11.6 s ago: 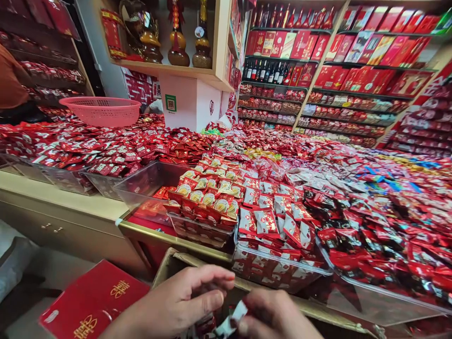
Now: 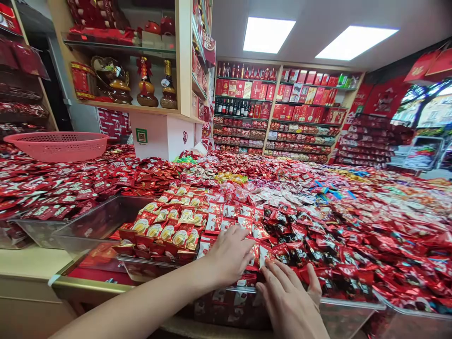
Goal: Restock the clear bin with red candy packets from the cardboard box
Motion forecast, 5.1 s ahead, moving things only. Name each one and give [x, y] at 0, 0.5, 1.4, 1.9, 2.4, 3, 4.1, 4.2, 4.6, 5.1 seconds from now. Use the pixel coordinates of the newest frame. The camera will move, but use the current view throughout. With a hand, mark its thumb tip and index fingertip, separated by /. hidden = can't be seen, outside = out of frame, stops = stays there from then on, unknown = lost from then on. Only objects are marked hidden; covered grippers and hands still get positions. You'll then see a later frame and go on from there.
red and white candy packet: [254, 257] [251, 265] [249, 261] [248, 262] [246, 263] [246, 267] [247, 266] [247, 266] [249, 268] [251, 263]
left hand: [252, 255]/[257, 245] [257, 281]/[257, 253] [242, 265]/[246, 247] [238, 240]/[238, 246] [241, 248]/[244, 250] [246, 245]/[242, 246] [248, 245]/[243, 243] [246, 246]/[243, 245] [237, 262]/[244, 246] [252, 260]/[244, 245]
right hand: [261, 283]/[259, 269] [269, 280]/[263, 278] [264, 250]/[256, 247] [252, 241]/[242, 246] [246, 265]/[242, 250] [251, 285]/[242, 261] [251, 282]/[246, 270] [251, 279]/[247, 269] [253, 283]/[251, 264] [262, 273]/[260, 260]

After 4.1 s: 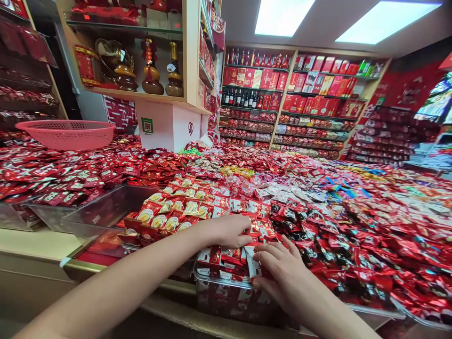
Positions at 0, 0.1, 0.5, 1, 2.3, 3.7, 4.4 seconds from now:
red and white candy packet: [253, 263] [253, 263] [255, 264] [257, 259] [255, 260] [223, 255] [223, 255]
left hand: [255, 240]/[249, 238] [253, 242]/[248, 240] [242, 257]/[249, 241] [259, 257]/[250, 241] [265, 292]/[259, 252] unknown
right hand: [257, 279]/[252, 266] [256, 276]/[253, 265] [259, 280]/[257, 260] [268, 270]/[266, 257] [279, 271]/[280, 286] [231, 293]/[230, 298] [232, 240]/[229, 243]

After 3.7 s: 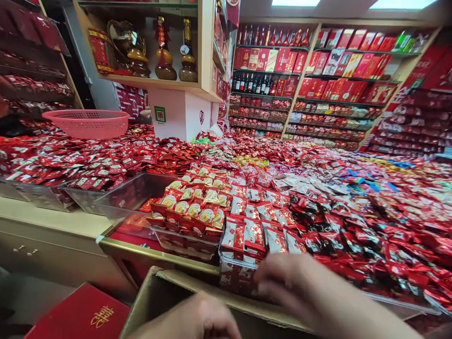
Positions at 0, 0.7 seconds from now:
right hand: [260, 273]/[257, 278] [253, 226]/[250, 228]

